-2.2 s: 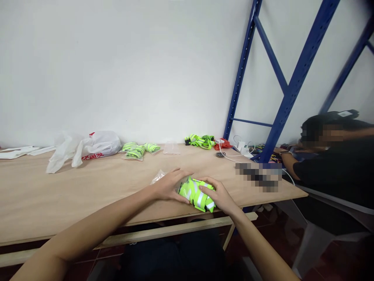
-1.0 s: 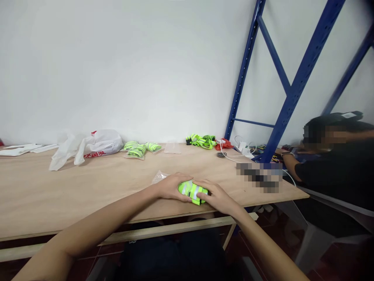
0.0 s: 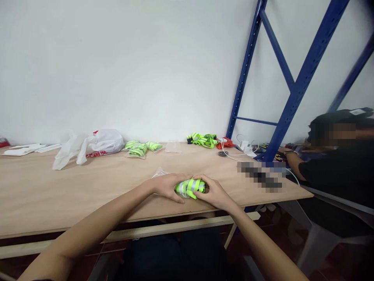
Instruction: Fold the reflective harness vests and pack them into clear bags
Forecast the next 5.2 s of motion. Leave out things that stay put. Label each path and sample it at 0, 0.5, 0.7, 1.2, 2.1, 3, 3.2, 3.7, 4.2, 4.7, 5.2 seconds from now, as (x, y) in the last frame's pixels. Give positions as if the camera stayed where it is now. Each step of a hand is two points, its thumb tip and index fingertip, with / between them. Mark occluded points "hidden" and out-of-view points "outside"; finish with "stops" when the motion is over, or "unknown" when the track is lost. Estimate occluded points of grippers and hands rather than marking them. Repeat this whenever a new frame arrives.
neon green reflective harness vest: (190, 188) (188, 187) (188, 186) (187, 187) (187, 189) (185, 190) (185, 189) (184, 189) stops
clear zip bag: (167, 181) (167, 181) (167, 181) (168, 181) (175, 184) stops
left hand: (184, 206)/(195, 176) (186, 202)/(196, 178) (187, 202)/(194, 174) (187, 203)/(195, 177) (186, 205)/(194, 179) (193, 211)/(201, 182) (191, 209)/(201, 181) (185, 212)/(197, 181) (189, 211)/(197, 183) (190, 211)/(198, 185) (193, 207)/(199, 181)
right hand: (195, 192)/(192, 181) (191, 191)/(187, 180) (191, 191)/(190, 180) (196, 192)/(188, 180) (197, 194)/(197, 193) (194, 198)/(191, 199) (195, 197)/(192, 197) (195, 198)/(191, 197) (194, 192)/(188, 196) (192, 195)/(187, 199) (192, 191)/(188, 189)

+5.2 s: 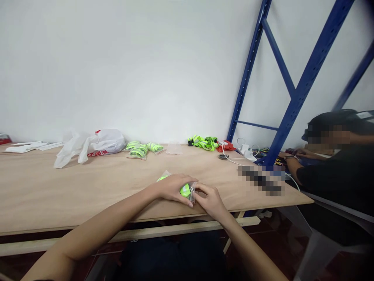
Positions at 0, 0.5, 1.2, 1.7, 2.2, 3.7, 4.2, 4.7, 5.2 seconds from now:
neon green reflective harness vest: (182, 189) (183, 188) (178, 186) (169, 183) (179, 185) (178, 190) (174, 187) stops
left hand: (193, 209)/(199, 183) (195, 210)/(201, 181) (195, 213)/(202, 185) (197, 213)/(205, 185) (181, 207)/(193, 175) (193, 190)/(195, 186) (191, 196)/(195, 188) (193, 193)/(194, 188) (190, 186)/(192, 187)
right hand: (193, 193)/(189, 191) (196, 190)/(191, 190) (189, 201)/(182, 200) (182, 199)/(173, 191) (186, 193)/(178, 191) (198, 197)/(194, 203) (197, 201)/(188, 195) (197, 202)/(189, 196) (197, 205)/(190, 200)

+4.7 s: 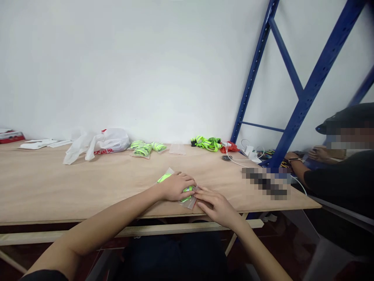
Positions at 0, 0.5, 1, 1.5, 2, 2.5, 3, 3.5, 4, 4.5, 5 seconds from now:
left hand: (195, 193)/(196, 188) (193, 186)/(195, 186) (195, 199)/(198, 189) (198, 205)/(201, 190) (196, 203)/(200, 189) (196, 203)/(201, 188) (197, 204)/(202, 189) (197, 204)/(201, 189) (196, 204)/(201, 189) (195, 190)/(200, 188) (194, 194)/(200, 188)
right hand: (199, 202)/(191, 196) (199, 205)/(192, 200) (201, 203)/(194, 198) (203, 200)/(198, 203) (201, 201)/(194, 198) (201, 202)/(192, 198) (199, 202)/(191, 198) (200, 202)/(192, 197) (199, 201)/(192, 199) (200, 205)/(193, 202) (194, 213)/(189, 212)

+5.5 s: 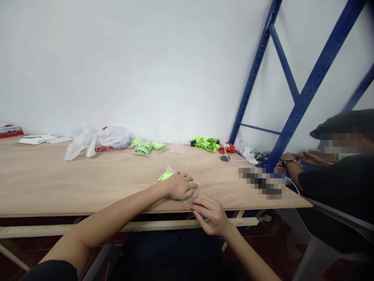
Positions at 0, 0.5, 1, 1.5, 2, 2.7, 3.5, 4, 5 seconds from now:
neon green reflective harness vest: (175, 183) (176, 183) (175, 183) (175, 184) (179, 185) (183, 186) (184, 182) (185, 180) (200, 179)
clear zip bag: (179, 186) (180, 186) (179, 186) (179, 187) (182, 187) (185, 189) (185, 183) (185, 181) (200, 180)
left hand: (193, 192)/(199, 186) (193, 192)/(199, 186) (193, 192)/(199, 186) (193, 192)/(199, 186) (193, 192)/(200, 186) (195, 187)/(194, 186) (201, 195)/(198, 194) (198, 192)/(198, 191) (192, 180)/(192, 183)
right hand: (196, 211)/(190, 210) (197, 208)/(190, 208) (197, 206)/(190, 207) (195, 206)/(192, 211) (190, 210)/(191, 213) (189, 210)/(188, 217) (203, 194)/(201, 196) (213, 191)/(208, 183) (219, 190)/(216, 189)

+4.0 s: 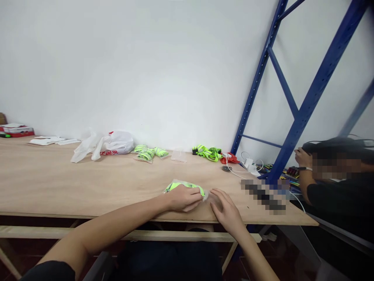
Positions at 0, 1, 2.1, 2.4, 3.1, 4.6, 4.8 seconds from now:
neon green reflective harness vest: (186, 188) (201, 188) stops
clear zip bag: (186, 190) (201, 189) stops
left hand: (199, 201)/(199, 201) (192, 189)/(193, 192) (202, 199)/(201, 198) (200, 197)/(198, 199) (201, 198)/(200, 198) (202, 202)/(204, 202) (202, 201)/(203, 203)
right hand: (213, 201)/(209, 193) (219, 200)/(217, 200) (213, 204)/(207, 203) (212, 204)/(206, 202) (211, 203)/(206, 202) (208, 204)/(204, 203) (206, 204)/(202, 202)

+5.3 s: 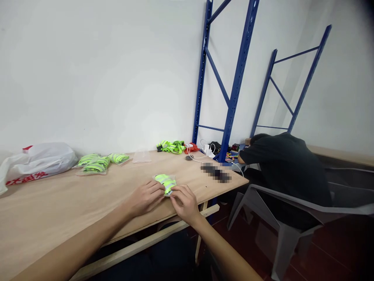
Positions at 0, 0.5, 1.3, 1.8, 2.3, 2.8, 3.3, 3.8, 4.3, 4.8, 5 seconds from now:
neon green reflective harness vest: (166, 183) (165, 184) (166, 184) (165, 184) (166, 176) (158, 162) stops
clear zip bag: (166, 185) (165, 185) (166, 185) (164, 185) (165, 177) (158, 163) stops
clear zip bag: (141, 157) (141, 157) (141, 157) (141, 157) (141, 157) (141, 157) (141, 157) (141, 157) (140, 158) (129, 170) (129, 175)
left hand: (163, 195)/(164, 196) (162, 195)/(164, 195) (161, 196)/(163, 197) (162, 198)/(166, 193) (160, 187)/(166, 185) (154, 170)/(155, 163) (145, 169)/(146, 163) (146, 167)/(144, 161) (146, 166)/(144, 163) (146, 182)/(142, 185) (141, 194)/(137, 198)
right hand: (173, 196)/(169, 196) (173, 194)/(169, 195) (173, 194)/(169, 196) (175, 194)/(170, 197) (170, 197)/(168, 187) (168, 200)/(168, 191) stops

